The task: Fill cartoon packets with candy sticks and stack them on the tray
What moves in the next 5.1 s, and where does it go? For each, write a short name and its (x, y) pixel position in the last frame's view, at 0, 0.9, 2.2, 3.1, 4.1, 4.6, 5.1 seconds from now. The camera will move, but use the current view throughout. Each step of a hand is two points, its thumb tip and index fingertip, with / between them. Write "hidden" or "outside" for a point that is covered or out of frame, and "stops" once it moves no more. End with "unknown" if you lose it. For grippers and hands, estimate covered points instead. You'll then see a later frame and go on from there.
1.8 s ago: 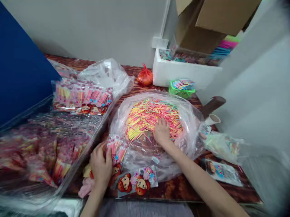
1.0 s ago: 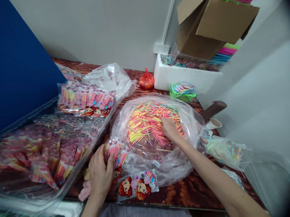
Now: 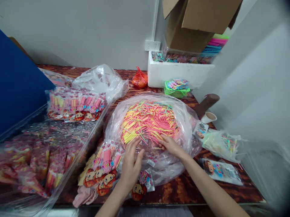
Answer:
cartoon girl packet: hidden hidden (122, 186) (133, 175) (132, 176) (125, 181) (106, 175)
bunch of pink and yellow candy sticks: (161, 142) (160, 148) (159, 150) (159, 139) (139, 165) (130, 170) (106, 162)
left hand: (142, 150)/(142, 139) (163, 157)/(161, 140) (148, 162)/(142, 149) (143, 160)/(145, 163) (138, 162)/(140, 161) (130, 165)/(129, 166) (102, 157)/(100, 157)
right hand: (157, 140)/(158, 144) (154, 149)/(151, 147) (154, 150)/(152, 152) (160, 136)/(159, 135) (143, 158)/(139, 161) (131, 168)/(128, 171) (150, 139)/(157, 136)

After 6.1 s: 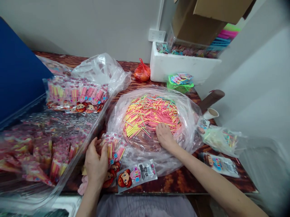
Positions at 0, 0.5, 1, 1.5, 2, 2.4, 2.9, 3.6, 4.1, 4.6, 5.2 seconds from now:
cartoon girl packet: (135, 176) (135, 176) (135, 176) (135, 176) (135, 176) (135, 176) (147, 173) (145, 170) (137, 162) (142, 165) (136, 167)
bunch of pink candy sticks: hidden (159, 129) (154, 137) (160, 136) (163, 137) (162, 138) (160, 139) (160, 139) (160, 139) (162, 133) (163, 136)
left hand: (107, 144)/(98, 137) (126, 146)/(122, 136) (155, 138)/(154, 128) (155, 148)/(157, 148) (158, 148)/(161, 147) (161, 147)/(161, 134) (146, 164)/(145, 155) (144, 159)/(144, 163) (133, 144)/(131, 144) (142, 150)/(139, 149) (137, 148)/(135, 149)
right hand: (159, 131)/(157, 130) (156, 128)/(157, 132) (152, 142)/(150, 144) (158, 137)/(158, 136) (162, 136)/(160, 133) (158, 138)/(155, 138) (158, 139)/(155, 139) (157, 139)/(155, 139) (157, 139)/(154, 139) (161, 133)/(157, 132) (161, 136)/(157, 133)

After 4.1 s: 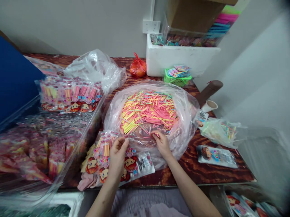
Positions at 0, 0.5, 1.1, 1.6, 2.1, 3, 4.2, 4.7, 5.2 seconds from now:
cartoon girl packet: (130, 158) (133, 161) (127, 163) (129, 167) (132, 162) (128, 161) (63, 193) (82, 169) hidden
stack of filled cartoon packets: (102, 155) (102, 155) (102, 155) (102, 155) (102, 155) (102, 155) (109, 160) (111, 153) (108, 158)
bunch of pink candy sticks: (156, 134) (158, 128) (158, 131) (158, 136) (156, 139) (153, 125) (114, 159) (115, 146) hidden
left hand: (128, 141)/(127, 141) (137, 146)/(135, 145) (131, 144)/(130, 146) (133, 148)/(130, 151) (134, 146)/(133, 147) (139, 144)/(142, 145) (114, 161)/(104, 148) (108, 155)/(90, 142) unknown
right hand: (153, 134)/(150, 134) (157, 128)/(154, 127) (156, 131)/(152, 128) (154, 136)/(148, 134) (153, 137)/(148, 135) (157, 118)/(153, 120) (116, 150)/(115, 155) (117, 137)/(116, 139) (113, 141)/(114, 142)

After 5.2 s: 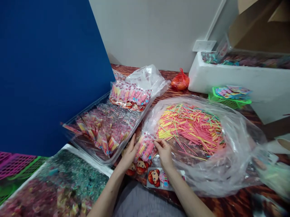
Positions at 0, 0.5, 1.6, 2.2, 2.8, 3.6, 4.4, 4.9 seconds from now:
stack of filled cartoon packets: (144, 154) (146, 150) (147, 143) (149, 145) (149, 141) (144, 146) (112, 97) (113, 94)
right hand: (154, 141)/(154, 142) (157, 149)/(157, 145) (149, 153)/(151, 136) (152, 147)/(149, 137) (161, 147)/(157, 136) (173, 150)/(171, 134) unknown

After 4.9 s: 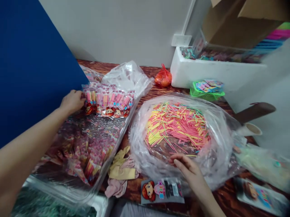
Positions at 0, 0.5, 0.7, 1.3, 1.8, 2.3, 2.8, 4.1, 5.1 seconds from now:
cartoon girl packet: (160, 190) (160, 190) (160, 190) (161, 189) (163, 183) (162, 180) (160, 178) (146, 171) (145, 159)
bunch of yellow candy sticks: hidden hidden hidden hidden hidden hidden hidden (155, 137) (167, 143)
left hand: (87, 98)/(81, 96) (132, 172)/(136, 166) (127, 172)/(130, 159) (154, 182)/(156, 172) (165, 174)/(165, 178) (164, 169)/(165, 172) (162, 167)/(161, 174) (147, 162)/(148, 164) (146, 151)/(146, 151)
right hand: (175, 160)/(172, 159) (188, 173)/(185, 175) (184, 187)/(182, 180) (179, 181)/(179, 183) (174, 171)/(171, 169) (172, 168)/(172, 168) (170, 159)/(176, 171) (157, 141)/(156, 140) (168, 147)/(165, 149)

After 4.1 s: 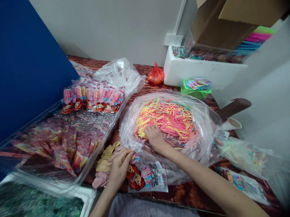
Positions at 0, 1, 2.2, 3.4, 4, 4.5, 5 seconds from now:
cartoon girl packet: (133, 162) (133, 150) (143, 151) (141, 161) (139, 160) (133, 162) (131, 159)
bunch of yellow candy sticks: (145, 131) (155, 136) (158, 145) (156, 135) (147, 142) (134, 151) (133, 152)
left hand: (133, 152)/(135, 155) (132, 142)/(133, 143) (143, 145)/(145, 146) (141, 152)/(145, 151) (138, 151)/(142, 148) (134, 154)/(134, 149) (132, 150)/(134, 148)
right hand: (146, 134)/(145, 134) (155, 140)/(152, 142) (156, 145)/(153, 148) (156, 131)/(154, 132) (144, 143)/(143, 140) (136, 154)/(131, 150) (136, 151)/(129, 145)

